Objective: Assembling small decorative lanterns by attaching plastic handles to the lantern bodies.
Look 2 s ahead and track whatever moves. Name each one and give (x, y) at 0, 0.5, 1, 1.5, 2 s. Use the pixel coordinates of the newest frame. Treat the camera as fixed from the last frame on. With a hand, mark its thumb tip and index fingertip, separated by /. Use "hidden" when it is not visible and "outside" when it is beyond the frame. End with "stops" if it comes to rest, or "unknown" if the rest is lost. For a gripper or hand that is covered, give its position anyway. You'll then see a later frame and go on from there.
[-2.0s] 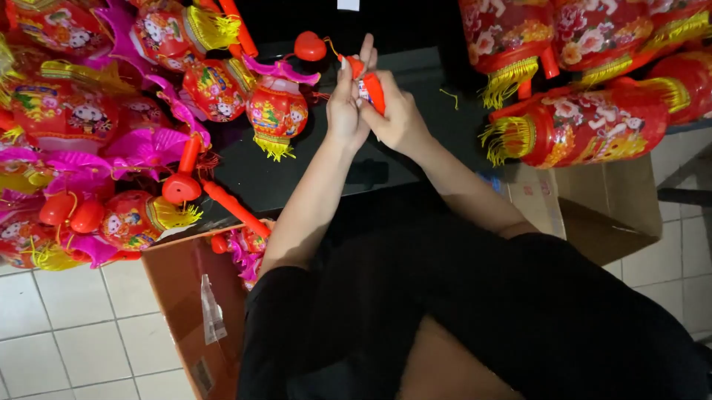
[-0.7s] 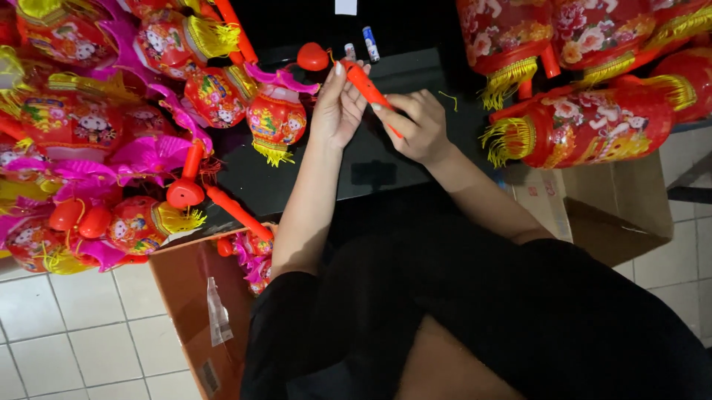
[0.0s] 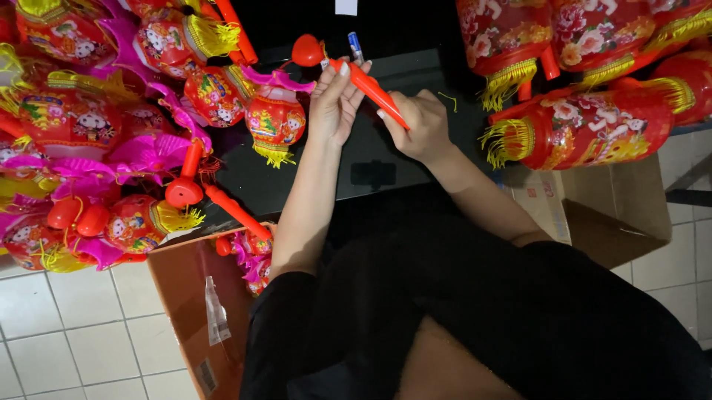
left hand: (346, 70)/(348, 60) (353, 75)/(353, 51) (355, 77)/(355, 51) (361, 80)/(360, 59) (365, 83)/(363, 59)
right hand: (383, 108)/(389, 97) (398, 102)/(399, 111) (392, 102)/(396, 94) (391, 97)/(394, 81) (390, 103)/(402, 82)

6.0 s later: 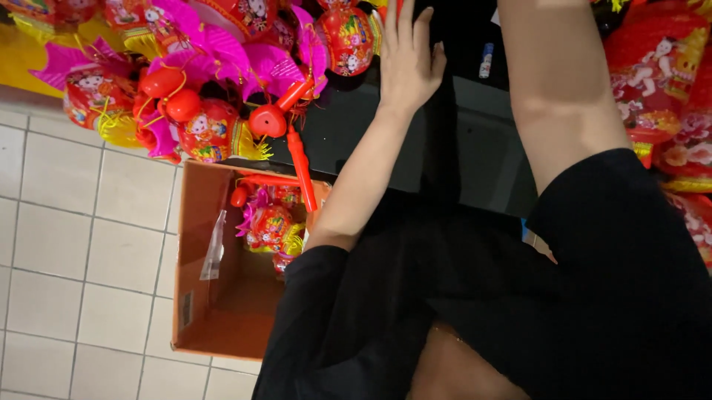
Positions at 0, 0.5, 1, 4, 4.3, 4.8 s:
red plastic lantern handle: hidden hidden (461, 103) hidden (492, 95) (577, 107)
small red lantern with pink top and yellow tassel: hidden hidden (571, 81) (491, 75) (509, 71) (558, 108)
left hand: (435, 39)/(430, 10) (440, 39)/(411, 17) (478, 80)/(439, 28) unknown

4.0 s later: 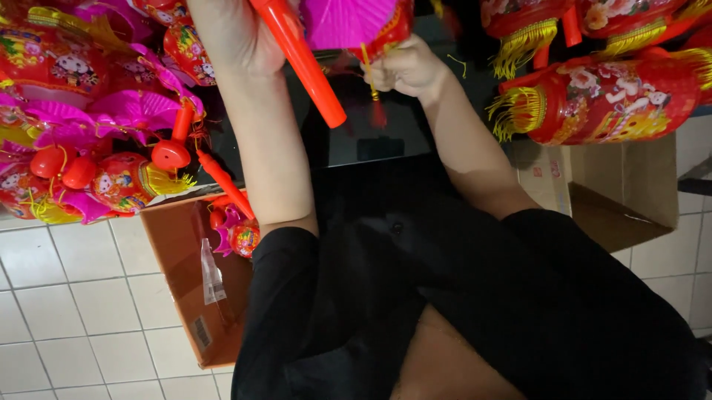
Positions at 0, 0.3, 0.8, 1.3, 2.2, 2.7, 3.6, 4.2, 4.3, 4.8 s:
red plastic lantern handle: hidden (317, 59) (391, 39) (402, 20) (431, 24) (411, 41) (401, 6) (403, 24) (391, 31) (385, 37)
small red lantern with pink top and yellow tassel: (367, 22) (354, 19) (374, 51) (356, 104) (341, 66) (325, 29) (339, 23) (288, 40) (274, 46) (290, 56)
right hand: (372, 66)/(376, 70) (373, 59)/(368, 41) (390, 55)/(392, 24) (415, 25)/outside outside (422, 11)/(394, 13) (368, 52)/outside (414, 9)/(398, 17) (397, 17)/(379, 30) (384, 28)/(366, 30)

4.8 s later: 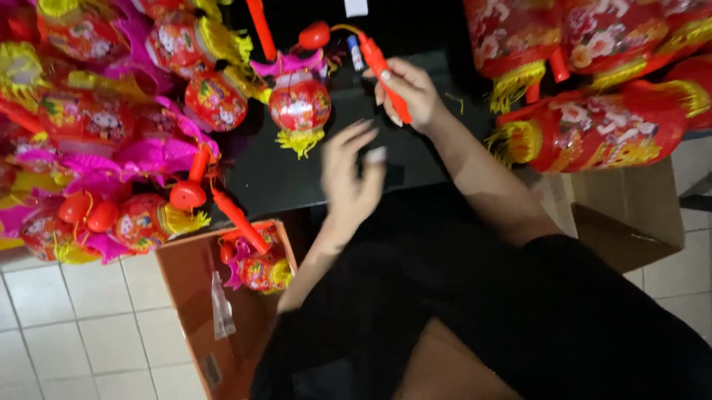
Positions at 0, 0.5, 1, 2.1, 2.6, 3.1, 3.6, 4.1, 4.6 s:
red plastic lantern handle: (385, 80) (349, 85) (331, 79) (356, 39) (354, 37) stops
small red lantern with pink top and yellow tassel: (299, 103) (284, 102) (267, 94) stops
blue and white battery: (355, 52) (357, 49) (359, 47) hidden hidden (325, 15) stops
left hand: (374, 152)/(376, 133) (338, 44)/(341, 30) (317, 41)/(335, 33) (326, 38)/(330, 26) (319, 39)/(325, 28) (322, 40)/(326, 27) (320, 40)/(324, 25) (313, 38)/(321, 26) (312, 38)/(325, 24)
right hand: (384, 73)/(367, 74) (381, 64)/(367, 58) (359, 54)/(353, 40) (368, 39)/(364, 31) (376, 26)/(385, 48) (382, 19)/(385, 37) (377, 24)/(384, 45) (368, 36)/(365, 28) (371, 34)/(367, 23)

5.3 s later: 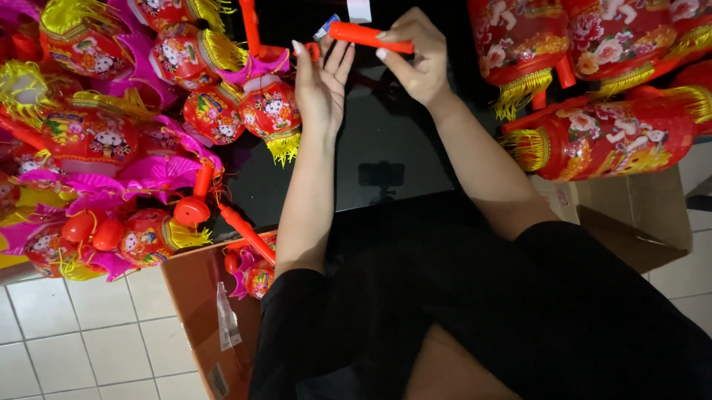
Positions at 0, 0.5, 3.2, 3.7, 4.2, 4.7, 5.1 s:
red plastic lantern handle: (369, 38) (321, 53) (363, 59) (352, 58) (349, 58) (355, 58) (347, 52)
blue and white battery: (326, 27) (326, 27) (377, 47) hidden hidden hidden hidden
left hand: (299, 47)/(320, 35) (313, 58)/(324, 51) (345, 51)/(345, 45) (333, 49)/(336, 63) (332, 48)/(336, 63) (336, 49)/(335, 66) (332, 46)/(336, 56)
right hand: (379, 46)/(382, 38) (358, 65)/(355, 49) (388, 42)/(405, 64) unknown

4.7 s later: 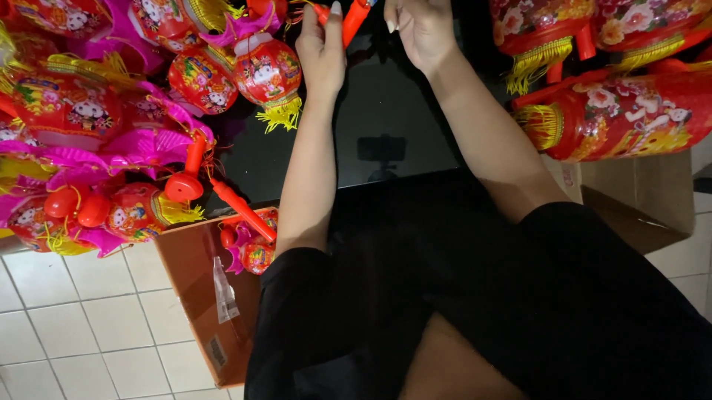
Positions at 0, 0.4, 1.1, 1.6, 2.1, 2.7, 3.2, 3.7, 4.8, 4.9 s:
red plastic lantern handle: (354, 21) (346, 14) (358, 20) (354, 17) (351, 26) (351, 18) (362, 31) (367, 34) (360, 33) (360, 34)
left hand: (333, 10)/(332, 30) (329, 6)/(333, 19) (329, 8)/outside (336, 10)/outside (335, 9)/outside (335, 13)/outside (337, 13)/outside (337, 14)/outside (335, 11)/outside (334, 12)/outside
right hand: outside/(400, 17) (350, 36)/outside (351, 28)/(347, 4) (353, 27)/(350, 7) (346, 36)/(355, 18) (348, 38)/(360, 22) (361, 20)/(361, 13) (366, 21)/(356, 36) (356, 38)/(365, 32) (354, 46)/(368, 33)

